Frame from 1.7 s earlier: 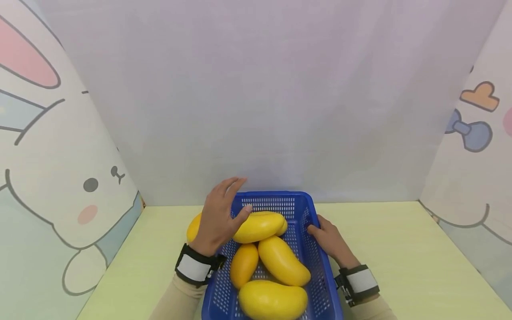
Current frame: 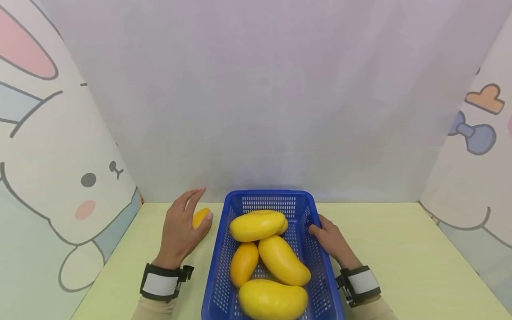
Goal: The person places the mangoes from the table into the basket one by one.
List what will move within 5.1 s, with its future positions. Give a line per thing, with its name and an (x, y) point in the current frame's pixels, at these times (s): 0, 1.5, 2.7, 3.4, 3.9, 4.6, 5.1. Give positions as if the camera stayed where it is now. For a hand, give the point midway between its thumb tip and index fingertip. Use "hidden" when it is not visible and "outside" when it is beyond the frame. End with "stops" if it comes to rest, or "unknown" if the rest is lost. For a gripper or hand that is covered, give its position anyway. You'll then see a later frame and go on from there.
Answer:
left hand: (212, 203) (207, 204) (213, 206) (214, 209) (214, 211) (215, 217) (213, 217)

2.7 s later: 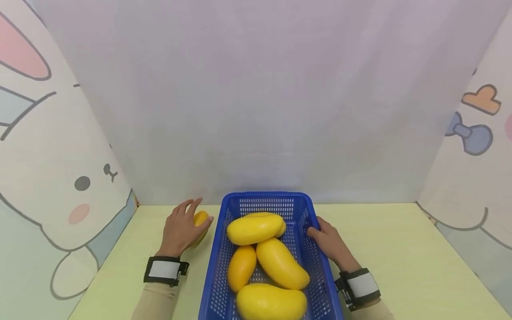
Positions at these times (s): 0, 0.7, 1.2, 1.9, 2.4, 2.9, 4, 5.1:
small orange-yellow mango: (198, 228) (198, 228) (198, 228) (200, 226) (200, 225) (199, 225) (194, 215) (194, 205)
left hand: (210, 209) (210, 212) (211, 213) (212, 220) (210, 220) (209, 219) (205, 210) (204, 202)

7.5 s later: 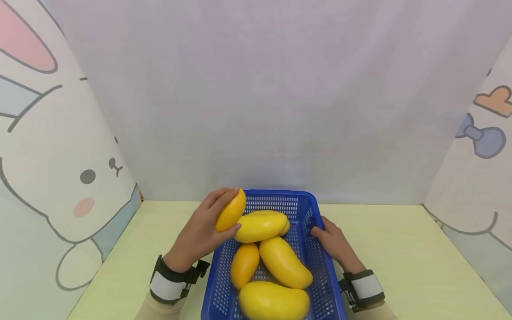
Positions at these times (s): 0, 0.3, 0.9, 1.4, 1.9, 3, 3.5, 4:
small orange-yellow mango: (230, 211) (238, 215) (247, 224) (255, 229) (262, 237) (274, 254) (275, 256) (276, 259)
left hand: (242, 209) (248, 213) (260, 223) (268, 228) (275, 237) (287, 256) (289, 258) (290, 262)

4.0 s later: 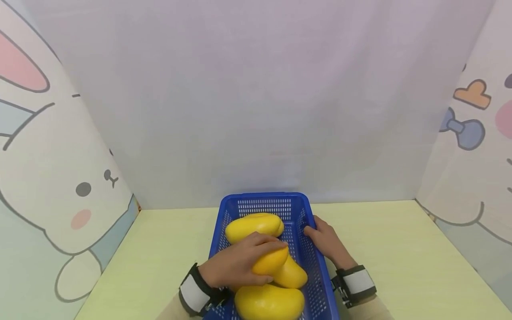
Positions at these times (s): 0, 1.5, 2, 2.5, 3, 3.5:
left hand: (282, 261) (281, 269) (280, 271) stops

